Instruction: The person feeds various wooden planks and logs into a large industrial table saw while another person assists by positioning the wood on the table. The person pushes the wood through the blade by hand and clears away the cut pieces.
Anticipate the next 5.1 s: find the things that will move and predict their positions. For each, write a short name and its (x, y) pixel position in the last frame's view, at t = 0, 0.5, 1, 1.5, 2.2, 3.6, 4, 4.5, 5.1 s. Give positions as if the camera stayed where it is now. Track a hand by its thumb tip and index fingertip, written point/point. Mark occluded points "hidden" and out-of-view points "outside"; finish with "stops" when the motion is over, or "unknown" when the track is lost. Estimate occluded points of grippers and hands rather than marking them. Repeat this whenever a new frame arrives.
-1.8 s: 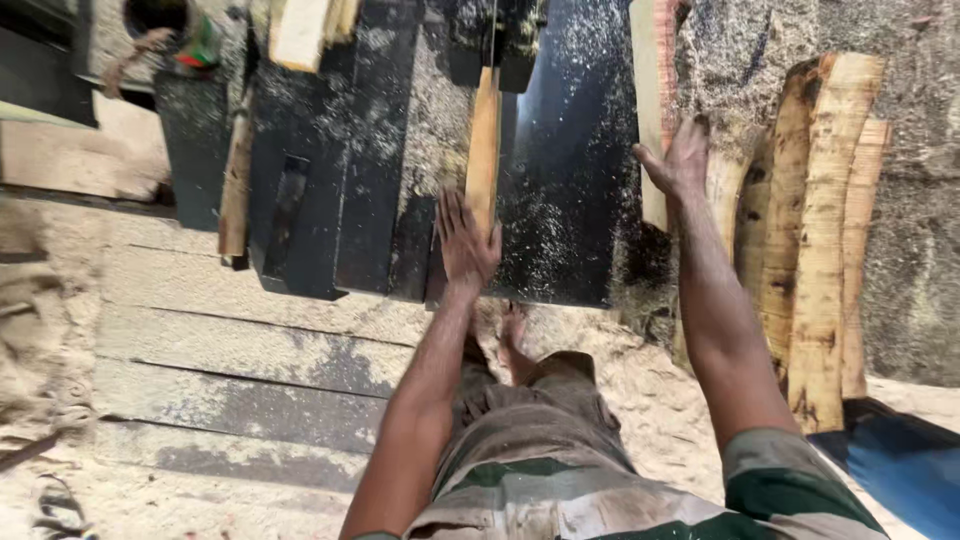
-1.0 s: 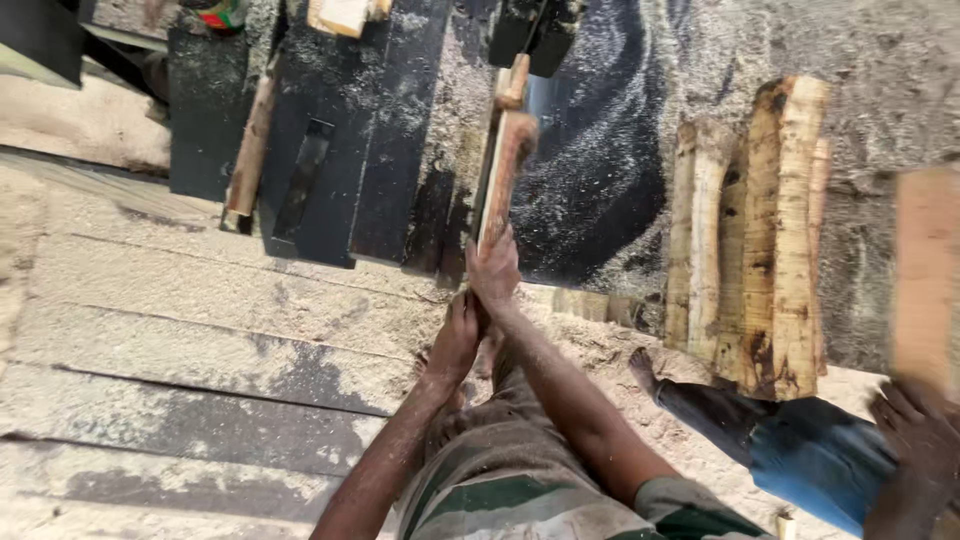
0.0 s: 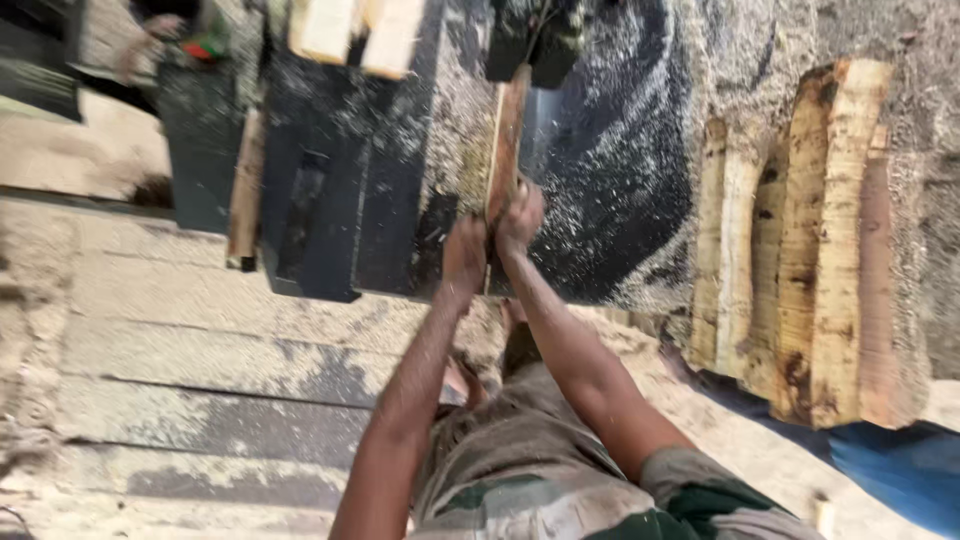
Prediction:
pale plank with reddish edge: (507, 150) (506, 106) (515, 120) (515, 120) hidden hidden hidden hidden hidden
pale knobbly split log: (726, 243) (726, 243) (729, 230) (599, 320) (506, 226) (519, 121) (527, 118) stops
long curved yellow log: (834, 240) (834, 240) (834, 240) (834, 240) (834, 240) (834, 240) (834, 240) (826, 234) (515, 334)
left hand: (490, 214)/(489, 212) (514, 334)/(510, 309) (454, 412)/(436, 394) (567, 425)/(536, 365) (492, 312)/(474, 317) (493, 162)/(496, 129) (490, 353)/(498, 337) (474, 382)/(465, 365) (488, 393)/(490, 392)
right hand: (527, 167)/(515, 158) (536, 88)/(549, 89) (682, 273)/(753, 251) (579, 353)/(577, 326) (458, 266)/(530, 225) (545, 97)/(553, 75) (599, 130)/(616, 119) (753, 281)/(852, 248) (464, 342)/(546, 303)

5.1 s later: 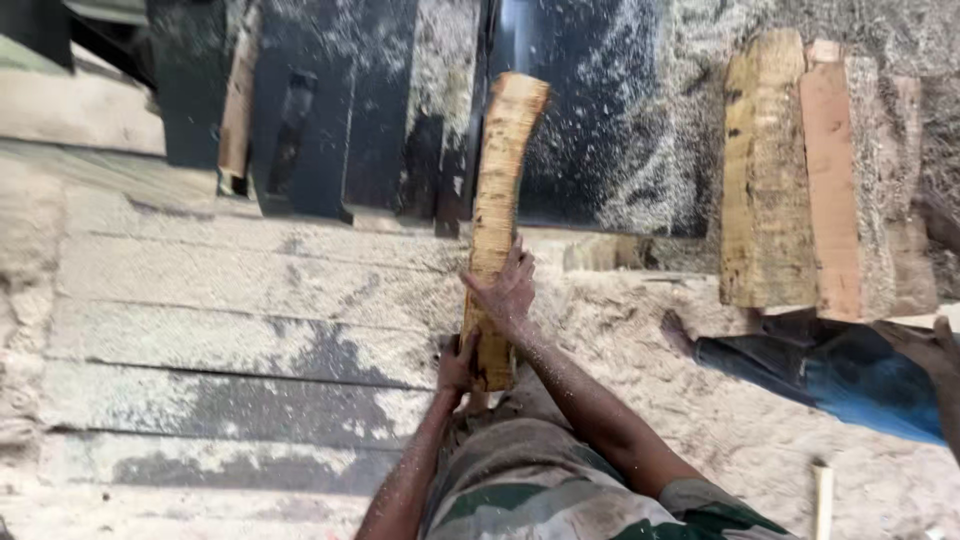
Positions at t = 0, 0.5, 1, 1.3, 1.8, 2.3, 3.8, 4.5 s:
pale knobbly split log: (503, 38) (503, 38) (503, 38) (503, 38) (708, 66) (560, 185) (490, 67) hidden
long curved yellow log: (499, 228) (473, 112) (486, 119) (498, 25) outside outside outside (572, 116)
left hand: (479, 321)/(481, 327) (500, 236)/(444, 236) (474, 249)/(468, 218) (484, 171)/(477, 139) (501, 162)/(494, 131) (518, 275)/(513, 274) (480, 128)/(479, 150) (514, 248)/(508, 248)
right hand: (453, 260)/(530, 216) (439, 115)/(523, 71) (503, 201)/(515, 179) (507, 118)/(527, 96) (678, 101)/(739, 85) (514, 264)/(533, 261) (499, 49)/(506, 26) (525, 198)/(588, 168)

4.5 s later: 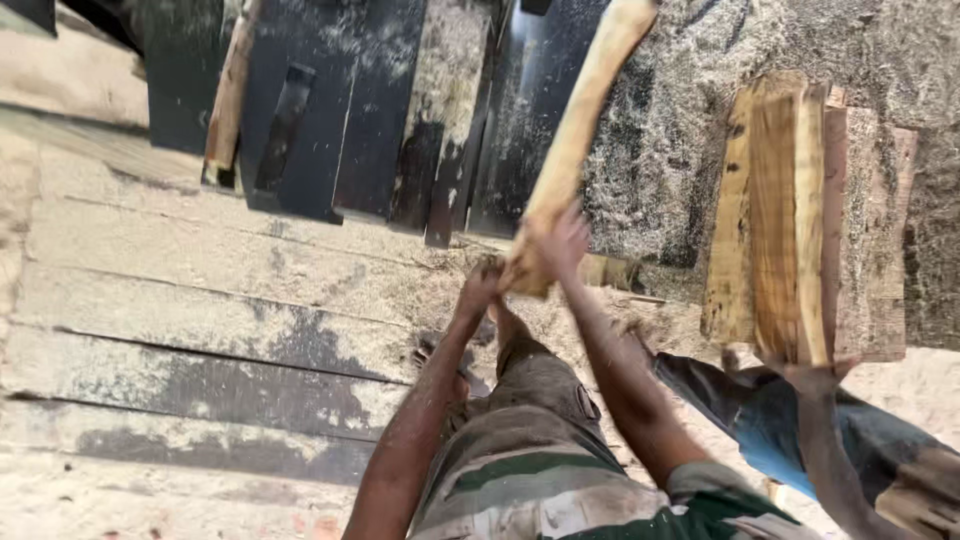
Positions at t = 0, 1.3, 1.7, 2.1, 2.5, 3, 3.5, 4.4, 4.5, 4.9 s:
long curved yellow log: (574, 147) (483, 132) (496, 72) (519, 70) (519, 70) (519, 70) (519, 70) (519, 70) (519, 70) (704, 71)
golden striped wood slab: (787, 225) (787, 225) (787, 225) (787, 225) (769, 219) (523, 207) (488, 106) (500, 52) (506, 28) (510, 50)
left hand: (504, 260)/(498, 257) (456, 268)/(452, 237) (484, 156)/(473, 132) (461, 138)/(465, 108) (461, 341)/(461, 328) (489, 349)/(473, 304) (477, 244)/(471, 213) (490, 105)/(487, 75) (493, 82)/(494, 61) (515, 214)/(514, 188)
right hand: (519, 210)/(585, 186) (493, 211)/(499, 193) (513, 95)/(509, 90) (593, 104)/(645, 60) (753, 249)/(821, 222) (491, 237)/(551, 214) (452, 122)/(515, 107) (526, 26)/(508, 37) outside/(522, 10) (663, 131)/(734, 82)

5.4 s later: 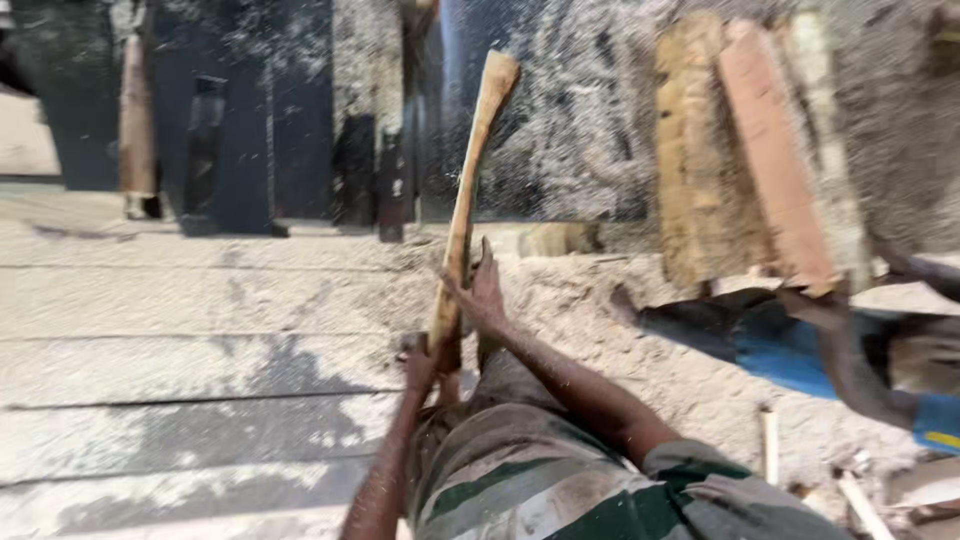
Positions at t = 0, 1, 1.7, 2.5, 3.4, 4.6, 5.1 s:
long curved yellow log: (468, 207) (414, 116) (414, 19) hidden hidden hidden hidden
golden striped wood slab: (420, 18) (420, 18) (420, 18) (490, 167) (412, 74) (410, 47) hidden
salmon pink plank: (775, 158) (775, 158) (775, 158) (775, 158) (775, 158) (775, 158) (706, 153)
left hand: (452, 323)/(439, 321) (432, 265)/(405, 234) (410, 96)/(414, 83) (463, 301)/(453, 270) (413, 215)/(412, 191) (390, 192)/(385, 168) (404, 341)/(401, 330)
right hand: (435, 270)/(482, 234) (403, 178)/(419, 144) (406, 28)/outside (451, 247)/(480, 221) (382, 100)/(426, 64) (500, 152)/(561, 111) (679, 198)/(749, 154)

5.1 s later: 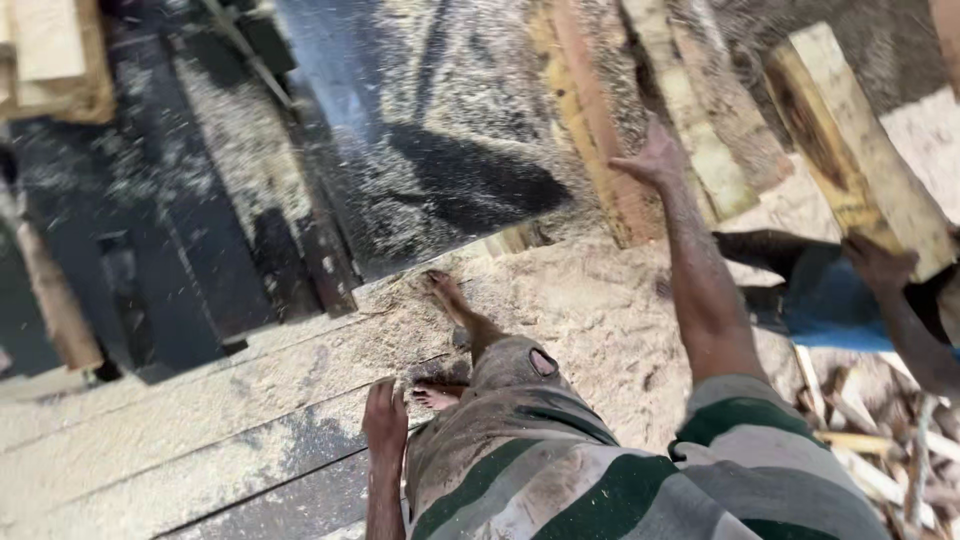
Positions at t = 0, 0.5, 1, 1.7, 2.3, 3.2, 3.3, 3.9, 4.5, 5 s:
salmon pink plank: (603, 120) (421, 241) (291, 207) (234, 144) (347, 95) stops
pale greenish-yellow log: (687, 105) (687, 105) (687, 105) (687, 105) (687, 105) (598, 120) (545, 152) (353, 282) (265, 250) (253, 227)
left hand: (398, 389)/(392, 379) (457, 359)/(416, 325) (385, 314)/(358, 286) (327, 205)/(317, 194) (324, 240)/(305, 211) (422, 328)/(404, 309) (454, 310)/(428, 284) (408, 358)/(406, 369) (365, 271)/(355, 308) (390, 317)/(366, 294)
right hand: (601, 164)/(651, 98) (417, 260)/(434, 241) (283, 228)/(339, 165) (301, 135)/(313, 113) (485, 190)/(495, 154) (586, 162)/(613, 137) (509, 203)/(540, 178) (370, 342)/(403, 285) (292, 246)/(338, 183) (369, 263)/(369, 237)

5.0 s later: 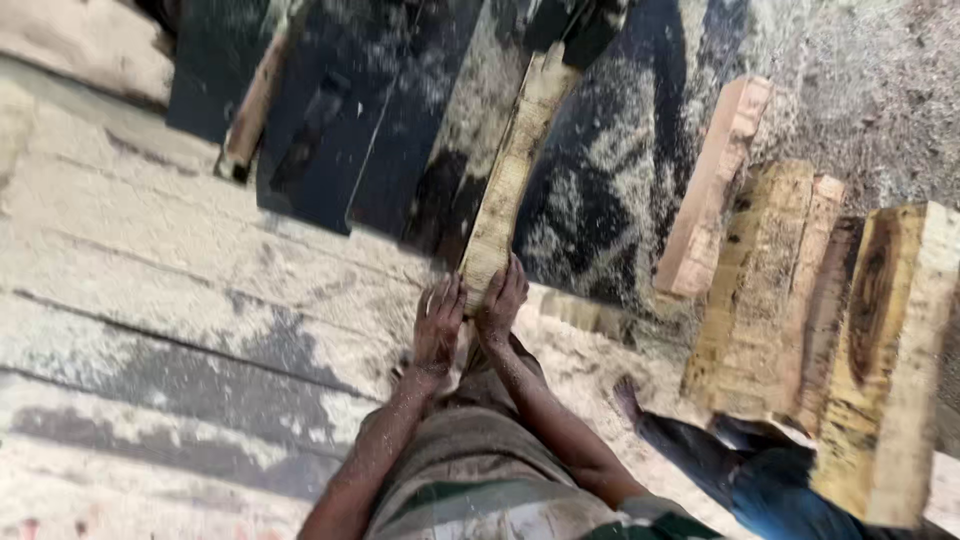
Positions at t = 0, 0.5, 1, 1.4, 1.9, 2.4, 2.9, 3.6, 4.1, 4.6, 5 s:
salmon pink plank: (714, 186) (714, 186) (704, 198) (566, 240) (516, 163) (518, 143) (530, 117) hidden hidden (652, 128) (652, 128)
pale greenish-yellow log: (510, 177) (556, 76) (684, 113) (684, 113) (684, 113) (684, 113) (740, 103) (512, 278) (516, 182) (534, 171) (576, 39)
left hand: (464, 306)/(463, 274) (498, 180)/(505, 151) (485, 286)/(489, 273) (488, 356)/(490, 313) (474, 276)/(478, 250) (485, 231)/(485, 203) (525, 134)/(520, 98) (446, 353)/(440, 361) (477, 260)/(436, 269) (465, 311)/(458, 278) (495, 214)/(490, 189)
right hand: (502, 257)/(512, 236) (544, 118)/(553, 109) (687, 209)/(726, 206) (522, 269)/(574, 265) (463, 188)/(530, 168) (528, 166)/(535, 154) (628, 136)/(678, 114) (455, 297)/(508, 284) (471, 190)/(508, 181) (498, 256)/(493, 242) (531, 155)/(529, 143)

